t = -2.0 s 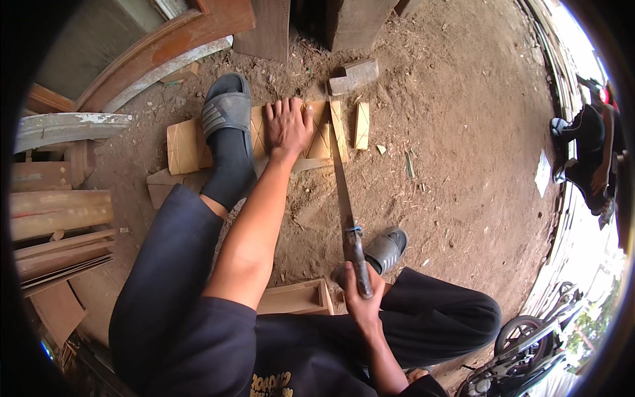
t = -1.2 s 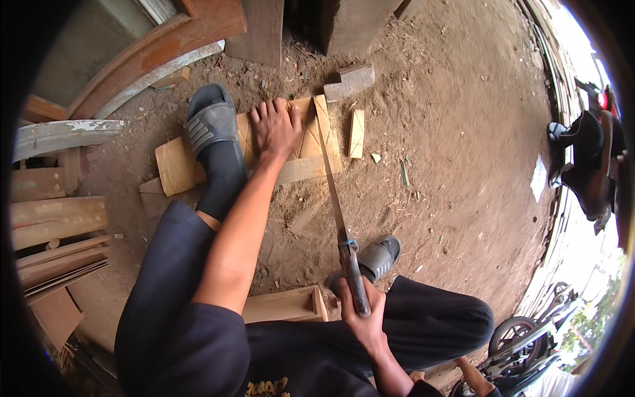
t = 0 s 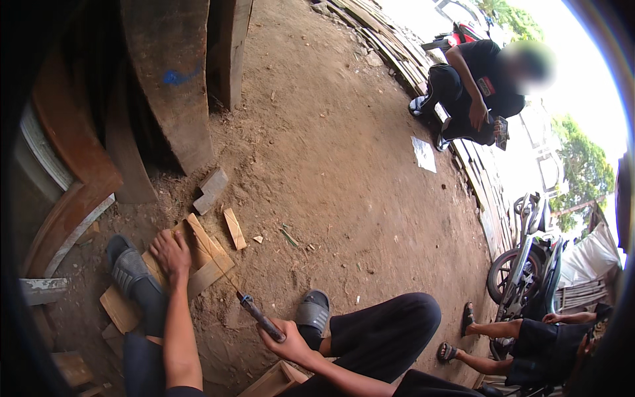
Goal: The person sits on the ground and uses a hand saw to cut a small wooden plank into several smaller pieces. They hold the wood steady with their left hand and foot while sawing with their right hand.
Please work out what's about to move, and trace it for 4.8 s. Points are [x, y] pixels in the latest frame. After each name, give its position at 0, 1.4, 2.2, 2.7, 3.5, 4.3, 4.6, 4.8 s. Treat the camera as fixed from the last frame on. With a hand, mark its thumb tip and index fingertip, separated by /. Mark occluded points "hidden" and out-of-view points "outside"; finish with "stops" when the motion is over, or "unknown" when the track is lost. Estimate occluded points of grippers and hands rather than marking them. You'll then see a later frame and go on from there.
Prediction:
hand saw with dark handle: [241, 296] [236, 281] [227, 275] [246, 297] [237, 295] [248, 309] [221, 272] [240, 292]
right hand: [256, 325]/[262, 328] [256, 314]/[261, 320] [246, 310]/[255, 318] [260, 328]/[265, 332] [252, 329]/[262, 336] [261, 336]/[270, 343] [236, 306]/[246, 315] [254, 322]/[261, 327]

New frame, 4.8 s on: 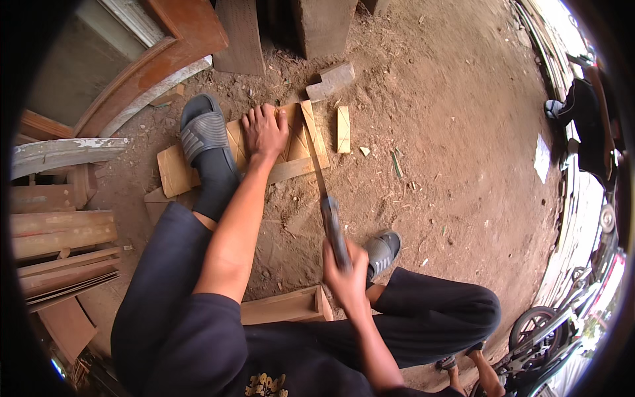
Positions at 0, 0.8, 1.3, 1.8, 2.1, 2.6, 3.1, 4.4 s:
hand saw with dark handle: [325, 197] [333, 208] [320, 176] [317, 143] [325, 184] [320, 147] [317, 148] [314, 153]
right hand: [325, 236]/[328, 244] [332, 249]/[332, 256] [321, 223]/[324, 235] [318, 183]/[322, 199] [326, 221]/[328, 231] [320, 191]/[322, 205] [322, 192]/[324, 206] [309, 185]/[312, 199]

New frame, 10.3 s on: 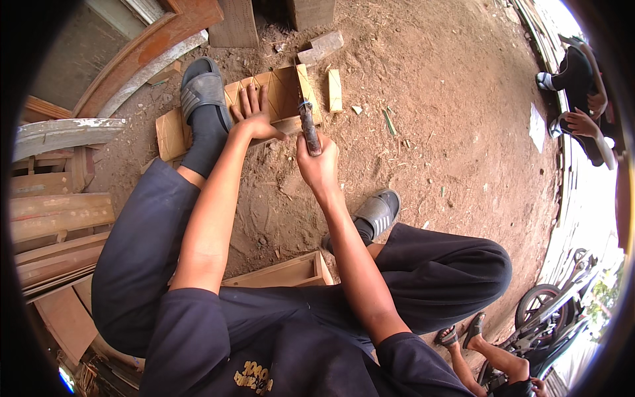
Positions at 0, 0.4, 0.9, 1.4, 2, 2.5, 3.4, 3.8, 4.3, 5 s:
hand saw with dark handle: [305, 106] [305, 107] [302, 108] [302, 109] [328, 167] [325, 152] [315, 127] [316, 124] [314, 123] [316, 130]
right hand: [301, 135]/[305, 148] [302, 135]/[306, 149] [299, 139]/[301, 148] [300, 140]/[302, 148] [330, 203]/[333, 221] [326, 191]/[328, 207] [315, 172]/[318, 189] [312, 167]/[319, 185] [311, 170]/[320, 187] [318, 175]/[323, 189]

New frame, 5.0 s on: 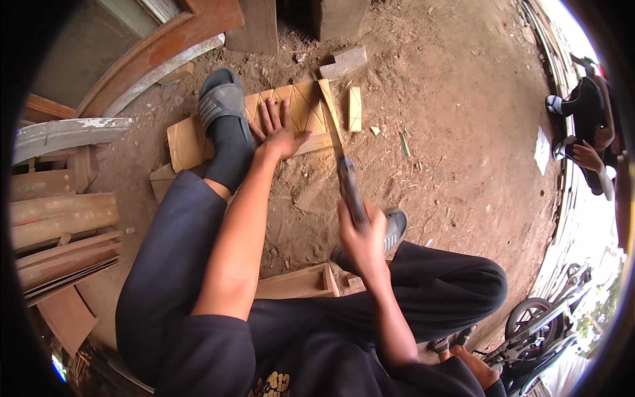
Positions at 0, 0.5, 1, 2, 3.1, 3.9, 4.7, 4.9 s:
hand saw with dark handle: [342, 161] [336, 131] [338, 163] [346, 192] [343, 199] [343, 188] [342, 165] [343, 162]
right hand: [342, 206]/[346, 219] [334, 171]/[339, 186] [335, 195]/[340, 216] [346, 232]/[345, 243] [337, 225]/[338, 236] [342, 224]/[344, 235] [344, 203]/[346, 218] [341, 200]/[342, 211]

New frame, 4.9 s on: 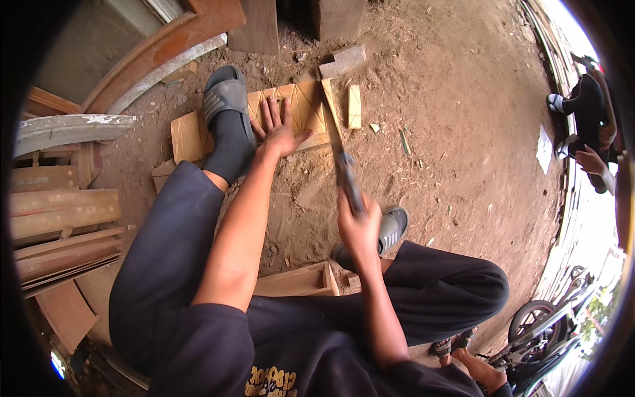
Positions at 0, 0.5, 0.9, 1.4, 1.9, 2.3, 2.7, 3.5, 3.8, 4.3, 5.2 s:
hand saw with dark handle: [341, 156] [330, 133] [339, 137] [339, 173] [340, 178] [347, 178] [366, 195] [365, 167] [364, 180] [361, 191] [361, 180]
light wooden plank with zigzag markings: [253, 117] [254, 116] [254, 118] [252, 118] [252, 119] [254, 121] [262, 122] [271, 126] [269, 124] [271, 130] [270, 119]
gray notched wooden block: [343, 62] [343, 62] [343, 62] [343, 62] [343, 62] [343, 62] [343, 62] [337, 59] [339, 60] [334, 61] [289, 64]
left hand: [313, 132]/[284, 99] [313, 132]/[283, 99] [315, 130]/[284, 99] [310, 128]/[278, 97] [292, 143]/[291, 81] [296, 145]/[296, 85] [305, 152]/[312, 92] [326, 157]/[320, 93] [325, 155]/[319, 92] [317, 83]/[311, 60] [322, 95]/[314, 87]
right hand: [339, 193]/[340, 205] [328, 178]/[332, 192] [332, 177]/[334, 192] [336, 215]/[339, 231] [338, 220]/[340, 236] [344, 224]/[343, 235] [360, 238]/[362, 254] [364, 216]/[363, 233] [360, 222]/[360, 240] [353, 236]/[357, 254] [355, 234]/[357, 250]

